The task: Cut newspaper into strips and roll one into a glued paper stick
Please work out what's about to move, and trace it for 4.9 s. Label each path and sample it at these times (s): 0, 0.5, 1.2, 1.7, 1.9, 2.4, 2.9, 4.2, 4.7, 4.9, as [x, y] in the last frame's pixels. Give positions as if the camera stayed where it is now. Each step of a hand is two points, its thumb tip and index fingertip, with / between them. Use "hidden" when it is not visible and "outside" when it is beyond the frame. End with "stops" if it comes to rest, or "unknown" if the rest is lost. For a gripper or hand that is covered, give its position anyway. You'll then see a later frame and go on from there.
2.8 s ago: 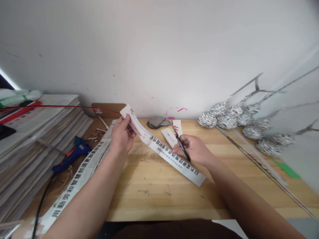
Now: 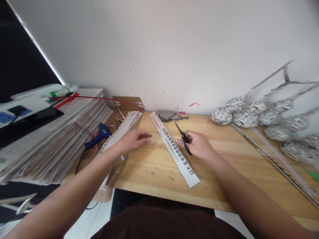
black-handled scissors: [183, 137] [177, 144] [178, 146] [173, 151] [172, 152] [172, 152] [175, 148] [186, 135] [174, 149] [170, 154]
long newspaper strip with black headline: [173, 149] [174, 149] [175, 150] [175, 151] [174, 151] [174, 148] [166, 140] [174, 146] [155, 132] [154, 128]
left hand: [150, 139]/[151, 136] [170, 150]/[169, 140] [169, 150]/[175, 147] [169, 149]/[174, 146] [159, 129]/[159, 121] [162, 116]/[158, 115] [156, 108]/[158, 110] [166, 118]/[172, 112] [152, 108]/[154, 115] [143, 108]/[151, 116]
right hand: [177, 141]/[186, 143] [177, 149]/[181, 148] [177, 152]/[183, 150] [172, 158]/[178, 152] [176, 156]/[178, 154] [175, 156]/[177, 154] [172, 152]/[177, 149] [174, 145]/[181, 144] [169, 155]/[177, 151] [173, 156]/[174, 153]

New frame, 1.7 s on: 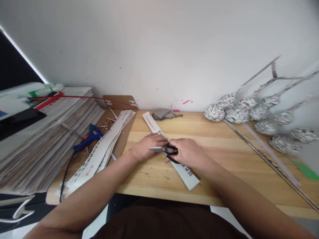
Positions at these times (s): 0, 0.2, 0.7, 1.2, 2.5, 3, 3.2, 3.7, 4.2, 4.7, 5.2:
black-handled scissors: [167, 151] [167, 152] [167, 152] [169, 147] [180, 134] [168, 148] [164, 154] [173, 137] [177, 132] [178, 132] [173, 147]
long newspaper strip with black headline: [169, 150] [169, 150] [168, 147] [159, 140] [167, 145] [148, 132] [146, 127] [149, 130] [157, 124] [158, 119] [145, 113]
left hand: [164, 148]/[169, 145] [153, 129]/[153, 120] [155, 115]/[152, 114] [148, 107]/[151, 109] [159, 117]/[165, 111] [144, 107]/[147, 115] [135, 107]/[144, 115] [137, 107]/[137, 109] [160, 119]/[159, 120] [170, 126]/[170, 129] [152, 110]/[151, 117]
right hand: [167, 157]/[172, 151] [171, 155]/[172, 153] [170, 155]/[172, 153] [166, 151]/[171, 148] [168, 145]/[175, 143] [164, 155]/[171, 150] [167, 156]/[168, 152] [165, 147]/[172, 145] [167, 141]/[173, 139] [167, 139]/[175, 137] [169, 145]/[167, 155]

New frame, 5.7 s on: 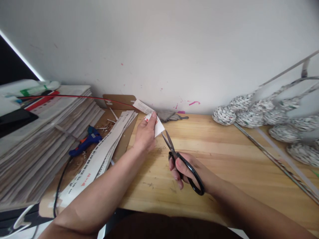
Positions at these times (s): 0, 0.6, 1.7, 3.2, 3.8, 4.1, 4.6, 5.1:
black-handled scissors: [179, 161] [185, 153] [185, 151] [189, 152] [190, 153] stops
long newspaper strip with black headline: [151, 117] [159, 119] [159, 117] [161, 121] [162, 124] [163, 125] [163, 126] [167, 131]
left hand: [156, 112]/[156, 120] [169, 120]/[168, 126] [171, 124]/[169, 125] [171, 128]/[170, 128] [172, 128]/[173, 129] [173, 129]/[173, 130] [165, 121]/[171, 123] [174, 129]/[174, 131]
right hand: [176, 160]/[173, 170] [186, 143]/[174, 160] [183, 144]/[182, 163] [185, 143]/[187, 162] [185, 142]/[182, 162] [187, 141]/[184, 162] [184, 143]/[186, 162] [185, 141]/[186, 164]

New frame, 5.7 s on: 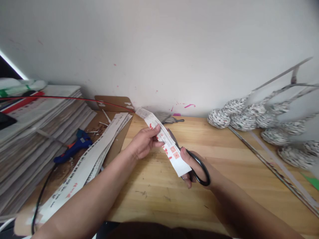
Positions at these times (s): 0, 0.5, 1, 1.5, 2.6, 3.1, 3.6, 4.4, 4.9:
long newspaper strip with black headline: [164, 138] [168, 142] [167, 141] [172, 148] [172, 151] [173, 154] [174, 157] [175, 161] [173, 157]
left hand: [161, 127]/[166, 131] [165, 131]/[167, 131] [159, 124]/[164, 126] [168, 132]/[168, 135] [166, 132]/[167, 133] [160, 126]/[167, 127] [168, 133]/[169, 135] [163, 130]/[170, 131] [164, 130]/[168, 132]

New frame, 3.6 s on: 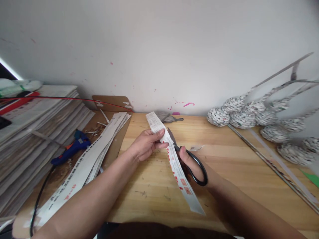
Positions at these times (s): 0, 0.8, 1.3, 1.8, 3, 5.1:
long newspaper strip with black headline: [173, 157] [174, 160] [172, 156] [172, 156] [171, 157] [175, 167]

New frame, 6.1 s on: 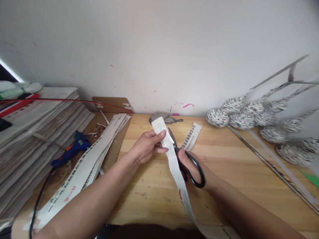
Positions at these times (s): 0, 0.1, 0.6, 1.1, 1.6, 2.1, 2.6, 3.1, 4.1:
black-handled scissors: [184, 158] [184, 158] [182, 157] [182, 158] [181, 157] [182, 158] [182, 157] [199, 145] [201, 135]
long newspaper strip with black headline: [177, 178] [177, 183] [175, 184] [172, 193] [171, 195] [164, 203] [166, 205] [168, 198] [162, 195]
left hand: [168, 132]/[169, 136] [171, 136]/[171, 139] [170, 136]/[169, 135] [169, 135]/[169, 135] [170, 137]/[169, 135] [171, 138]/[172, 140] [172, 139]/[172, 141] [171, 136]/[170, 139] [158, 127]/[153, 125]

